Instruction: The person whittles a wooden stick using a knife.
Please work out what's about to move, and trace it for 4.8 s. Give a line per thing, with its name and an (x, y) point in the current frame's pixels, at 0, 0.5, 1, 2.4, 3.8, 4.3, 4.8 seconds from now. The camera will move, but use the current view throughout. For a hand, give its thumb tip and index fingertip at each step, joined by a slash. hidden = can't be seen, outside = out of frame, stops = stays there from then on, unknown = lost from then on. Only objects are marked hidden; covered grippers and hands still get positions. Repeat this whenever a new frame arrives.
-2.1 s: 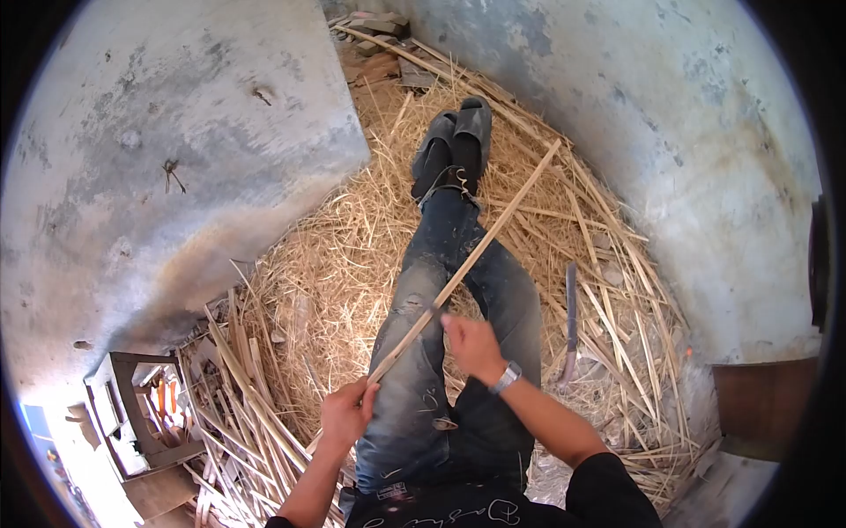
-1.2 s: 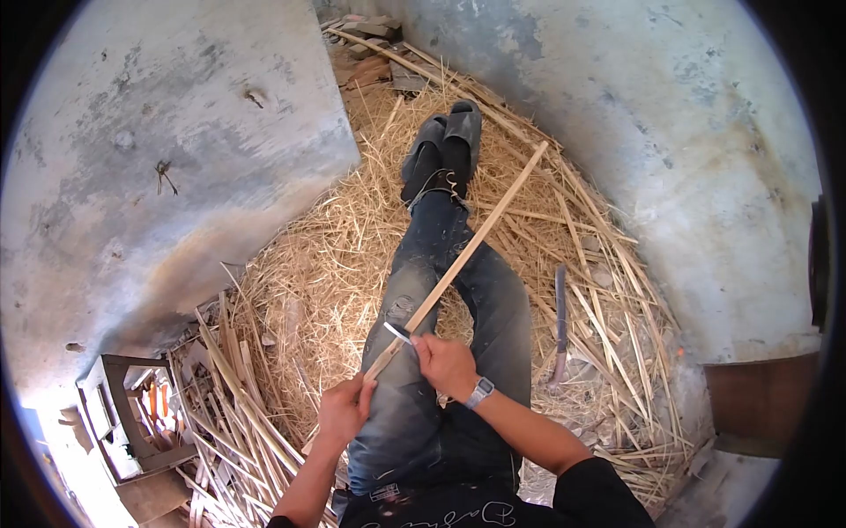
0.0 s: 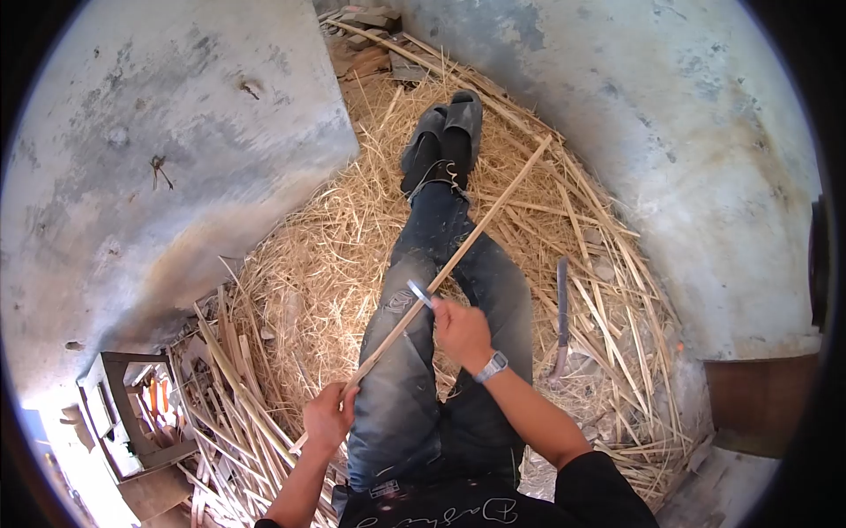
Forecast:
small knife with pink handle: (427, 301) (414, 305) (481, 237) (436, 303) (465, 250) (451, 266) (427, 296)
left hand: (355, 389)/(345, 391) (343, 399)/(337, 396) (340, 396)/(331, 397) (369, 377)/(360, 380) (369, 374)/(364, 377) stops
right hand: (436, 302)/(443, 316) (424, 310)/(430, 320) (489, 245)/(492, 263) (436, 305)/(439, 319) (466, 258)/(469, 276) (455, 275)/(461, 290) (432, 305)/(440, 319)

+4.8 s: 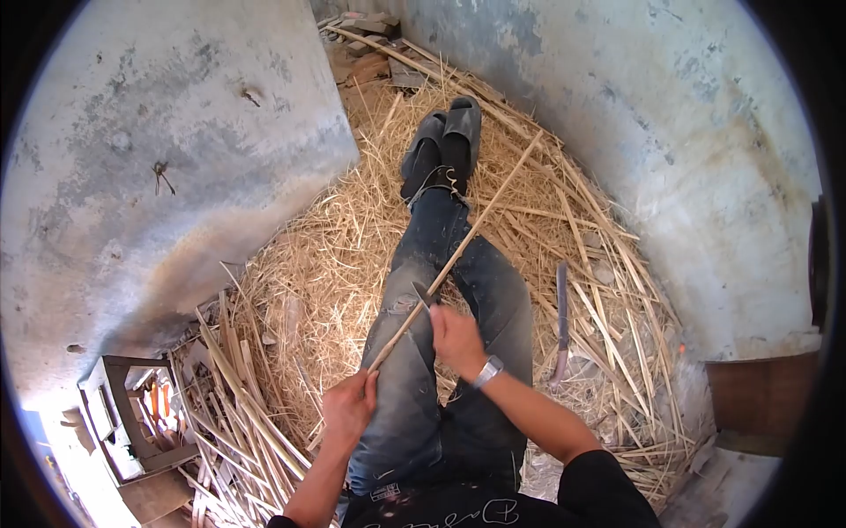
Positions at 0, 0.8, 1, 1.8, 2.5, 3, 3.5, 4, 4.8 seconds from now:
long wooden stick: (430, 293) (429, 284) (432, 286) (429, 287) (429, 289) (430, 296) (415, 318) (417, 310) (421, 304)
small knife with pink handle: (427, 301) (447, 270) (404, 335) (401, 337) (372, 398) (449, 273) (499, 226) (498, 228) (459, 257)
left hand: (374, 375)/(369, 379) (376, 368)/(368, 377) (378, 368)/(370, 374) (380, 363)/(369, 375) (382, 361)/(375, 359) (367, 376)/(363, 370) (330, 407)/(327, 403) (336, 406)/(335, 404) (329, 407)/(329, 404)
right hand: (432, 310)/(439, 323) (451, 279)/(453, 292) (416, 338)/(422, 342) (409, 341)/(423, 348) (382, 396)/(383, 390) (455, 284)/(458, 302) (503, 229)/(505, 246) (501, 233)/(501, 252) (467, 262)/(475, 279)

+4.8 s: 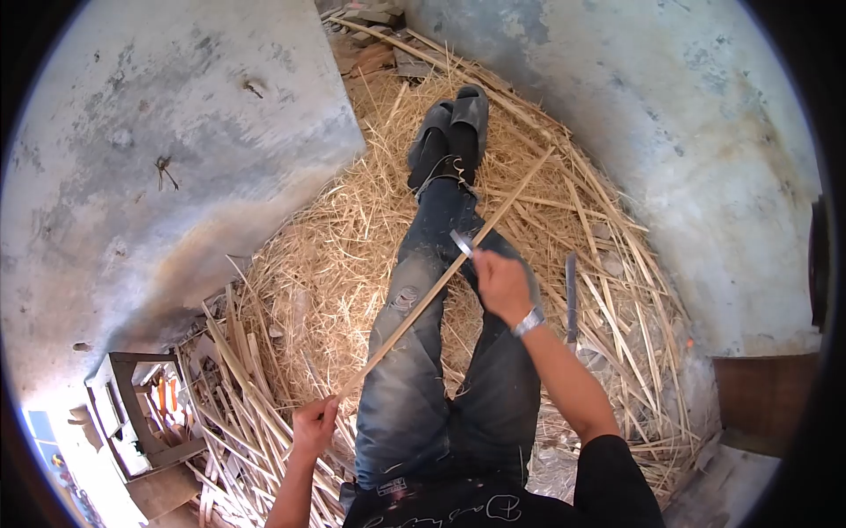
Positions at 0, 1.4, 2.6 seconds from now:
small knife with pink handle: (468, 248) (431, 316) (438, 426)
left hand: (336, 401)/(336, 398) (388, 362)/(381, 361) (395, 366)/(385, 357)
right hand: (476, 253)/(485, 270) (430, 333)/(430, 357) (426, 455)/(427, 447)

